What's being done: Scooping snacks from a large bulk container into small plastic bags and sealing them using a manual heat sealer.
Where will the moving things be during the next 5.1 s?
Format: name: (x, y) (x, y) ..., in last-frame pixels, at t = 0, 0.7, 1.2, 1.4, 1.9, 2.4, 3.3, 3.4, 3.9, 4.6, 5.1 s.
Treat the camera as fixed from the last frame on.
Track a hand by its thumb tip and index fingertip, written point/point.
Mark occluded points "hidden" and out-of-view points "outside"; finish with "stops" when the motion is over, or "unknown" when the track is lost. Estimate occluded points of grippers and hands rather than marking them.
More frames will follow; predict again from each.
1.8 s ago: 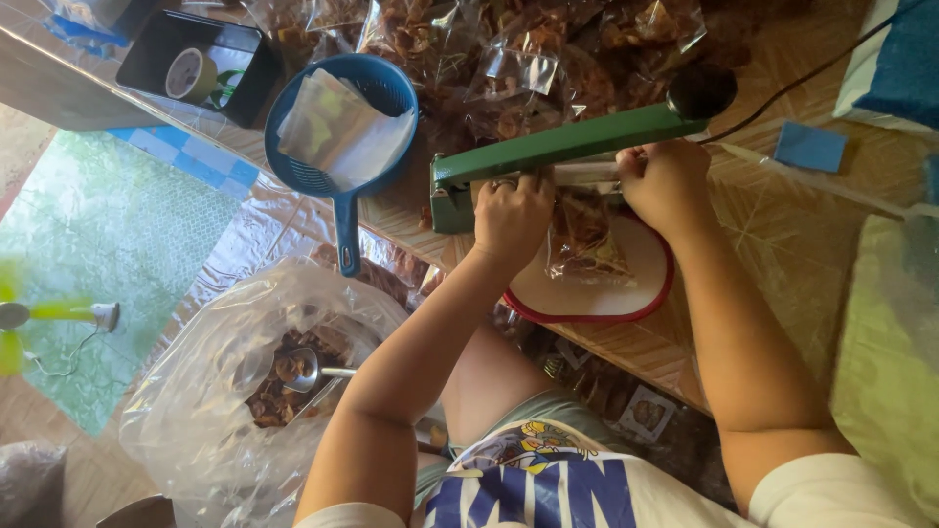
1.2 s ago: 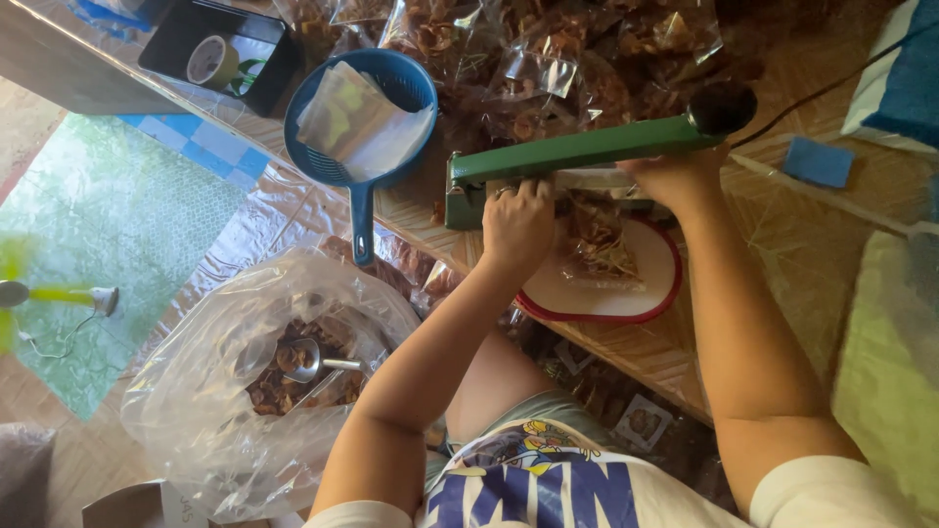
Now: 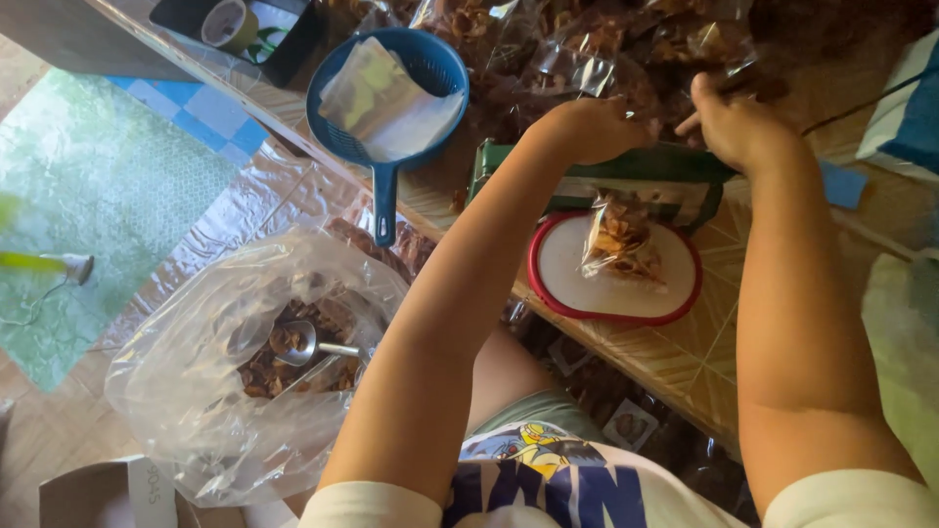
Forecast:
green heat sealer: (605, 170) (592, 169) (600, 168) (602, 165) (597, 165) (602, 158) (610, 196) stops
small clear snack bag: (624, 239) (624, 239) (624, 239) (624, 239) (624, 239) (624, 239) (613, 234) (603, 242) (515, 213) hidden hidden
small clear snack bag: hidden hidden hidden hidden hidden hidden hidden hidden hidden (433, 149) (367, 304)
left hand: (629, 150)/(647, 141) (640, 123)/(605, 155) (641, 121)/(607, 152) (640, 120)/(605, 152) (637, 121)/(605, 153) (652, 113)/(658, 94) (586, 247)/(581, 212) (576, 252)/(571, 214) (392, 195)/(361, 172) (427, 159)/(436, 162) (380, 286)/(357, 251)
right hand: (698, 81)/(683, 139) (694, 77)/(688, 130) (705, 73)/(692, 121) (703, 71)/(689, 120) (703, 68)/(689, 117) (719, 65)/(712, 86) (590, 282)/(620, 237) (593, 296)/(618, 237) (505, 235)/(504, 206) (510, 204)/(501, 174) (389, 293)/(397, 271)

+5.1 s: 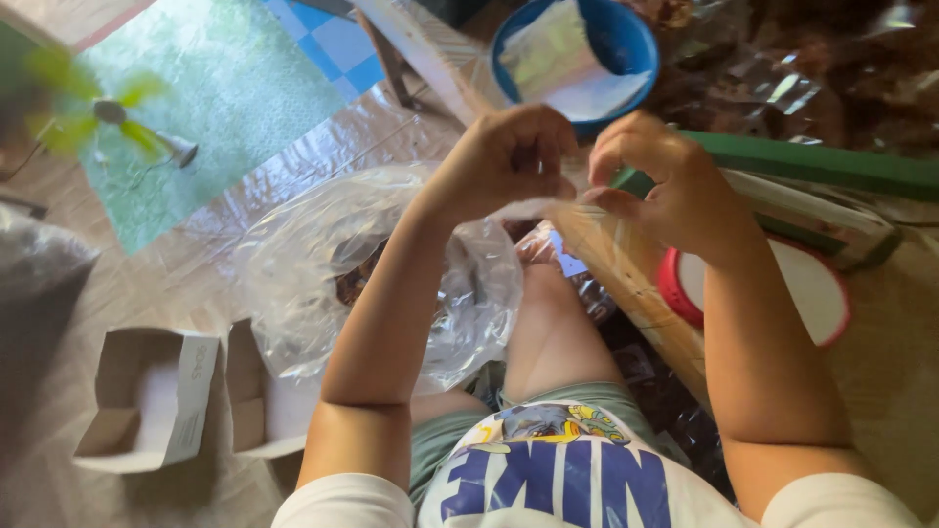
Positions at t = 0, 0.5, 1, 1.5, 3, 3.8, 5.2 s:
metal scoop: (389, 253) (389, 253) (403, 248) (396, 266) (414, 254) (457, 242) (393, 269)
small clear snack bag: (555, 210) (386, 213) (336, 209) (329, 218) (365, 216) (441, 245) (326, 241)
left hand: (571, 196)/(569, 155) (358, 228)/(366, 206) (327, 232)/(322, 203) (319, 239)/(312, 206) (355, 234)/(348, 199) (432, 266)/(423, 227) (333, 251)/(296, 218)
right hand: (581, 205)/(600, 185) (413, 228)/(413, 187) (429, 243)/(428, 234) (414, 266)/(403, 251) (457, 267)/(449, 250) (522, 240)/(504, 227) (434, 272)/(422, 259)

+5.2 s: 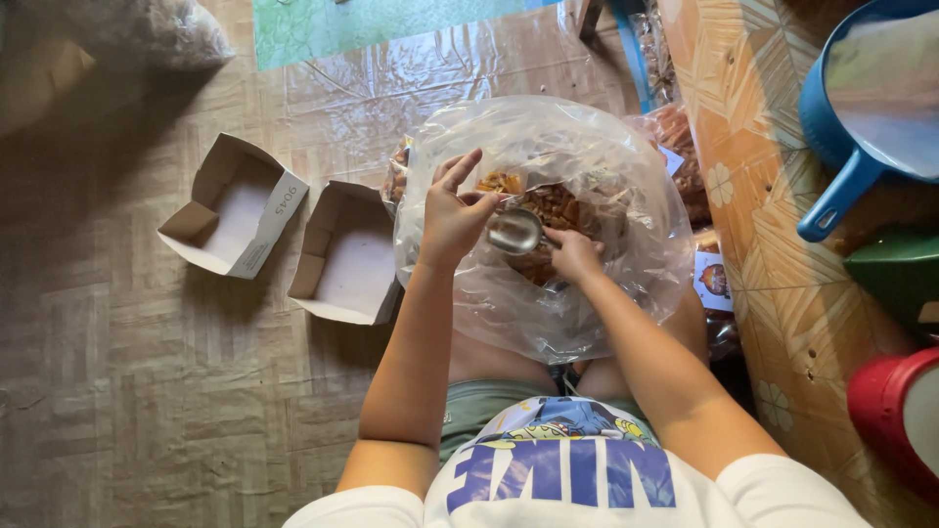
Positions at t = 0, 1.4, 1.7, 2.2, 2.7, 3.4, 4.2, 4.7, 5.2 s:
metal scoop: (516, 232) (517, 230) (575, 239) (610, 198) (553, 235) (572, 218) stops
small clear snack bag: (500, 188) (510, 168) (521, 180) (536, 202) (530, 189) outside outside outside outside
left hand: (504, 202)/(479, 151) (512, 180)/(493, 124) (526, 188)/(508, 137) (555, 210)/(535, 157) (541, 173)/(521, 116) outside outside outside outside
right hand: (549, 249)/(540, 230) (554, 250)/(538, 227) (644, 274)/(621, 247) (674, 253)/(658, 218) (583, 274)/(583, 243) (897, 367)/outside outside outside outside

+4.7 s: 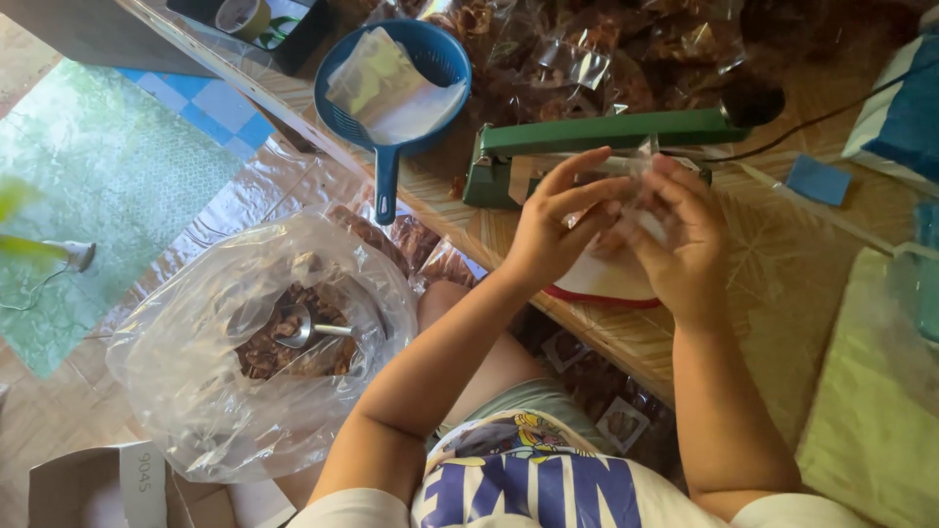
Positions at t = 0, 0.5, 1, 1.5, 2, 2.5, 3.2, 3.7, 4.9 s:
green heat sealer: (605, 147) (605, 147) (605, 147) (605, 147) (605, 147) (615, 149) (618, 166) (604, 169) (608, 174)
small clear snack bag: (628, 205) (616, 217) (623, 273) (616, 223) (612, 225) (613, 232) (624, 228) (628, 223) (639, 216)
left hand: (616, 209)/(627, 184) (604, 193)/(609, 184) (594, 215)/(601, 202) (578, 179)/(575, 186) (561, 182)/(577, 174) (599, 165)/(582, 169) (655, 119)/(643, 121) (615, 220)/(604, 194) (654, 216)/(644, 221)
right hand: (613, 222)/(642, 173) (670, 191)/(669, 198) (704, 227)/(712, 226) (666, 176)/(669, 172) (660, 175)/(669, 176) (655, 169)/(654, 158) (712, 64)/(690, 125) (682, 89)/(695, 135) (692, 88)/(703, 129)

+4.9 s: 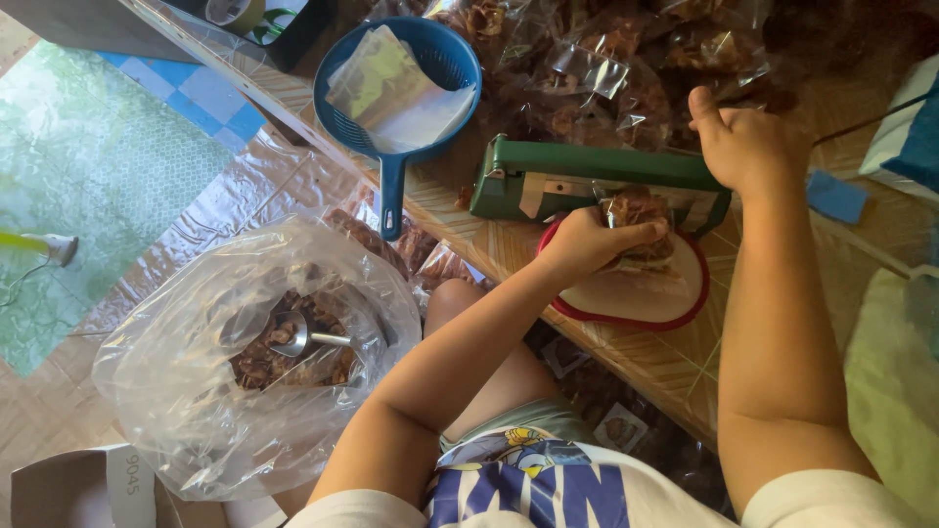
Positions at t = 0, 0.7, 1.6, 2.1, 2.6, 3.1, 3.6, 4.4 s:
green heat sealer: (605, 176) (616, 160) (533, 216) stops
small clear snack bag: hidden hidden hidden hidden hidden (258, 334) (247, 333) (238, 333)
left hand: (653, 232)/(642, 234) (655, 233)/(642, 217) (389, 297)/(382, 249) (298, 323)/(301, 286) (209, 313)/(213, 285) (257, 357)/(250, 331) (227, 347)/(245, 333) (226, 347)/(219, 336)
right hand: (694, 93)/(704, 134) (788, 121)/(790, 100) (509, 18)/outside unknown

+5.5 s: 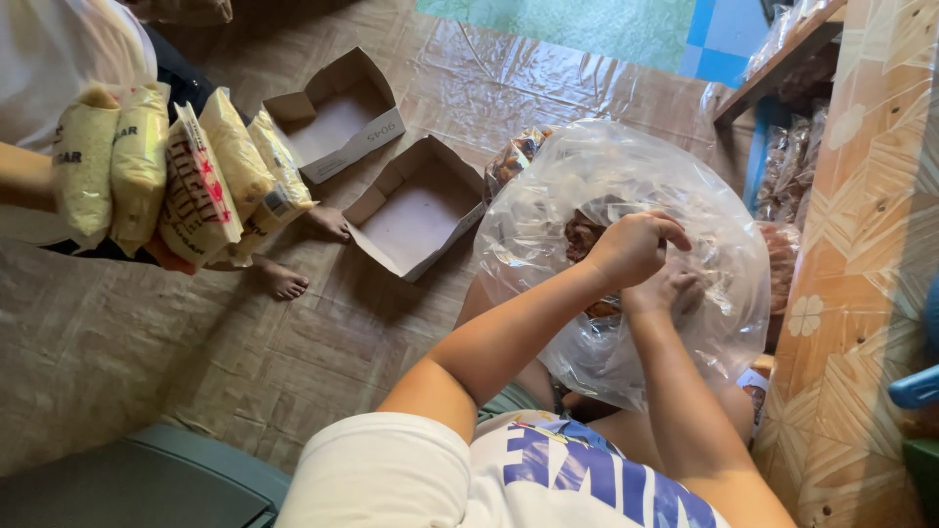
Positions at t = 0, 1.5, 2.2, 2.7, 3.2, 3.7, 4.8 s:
metal scoop: hidden hidden hidden (675, 278) (711, 289) (707, 284) (624, 268)
small clear snack bag: (684, 252) (676, 228) (688, 238) (660, 218) (663, 269) (652, 257) (688, 285)
left hand: (661, 240)/(686, 250) (658, 240)/(680, 199) (675, 235)/(701, 191) (638, 230)/(665, 189) (642, 275)/(670, 240) (635, 264)/(649, 227) (693, 265)/(739, 238)
right hand: (641, 263)/(646, 257) (626, 281)/(631, 272) (620, 277)/(621, 276) (702, 316)/(702, 304) (744, 315)/(742, 307) (750, 309)/(749, 303) (640, 319)/(653, 299)

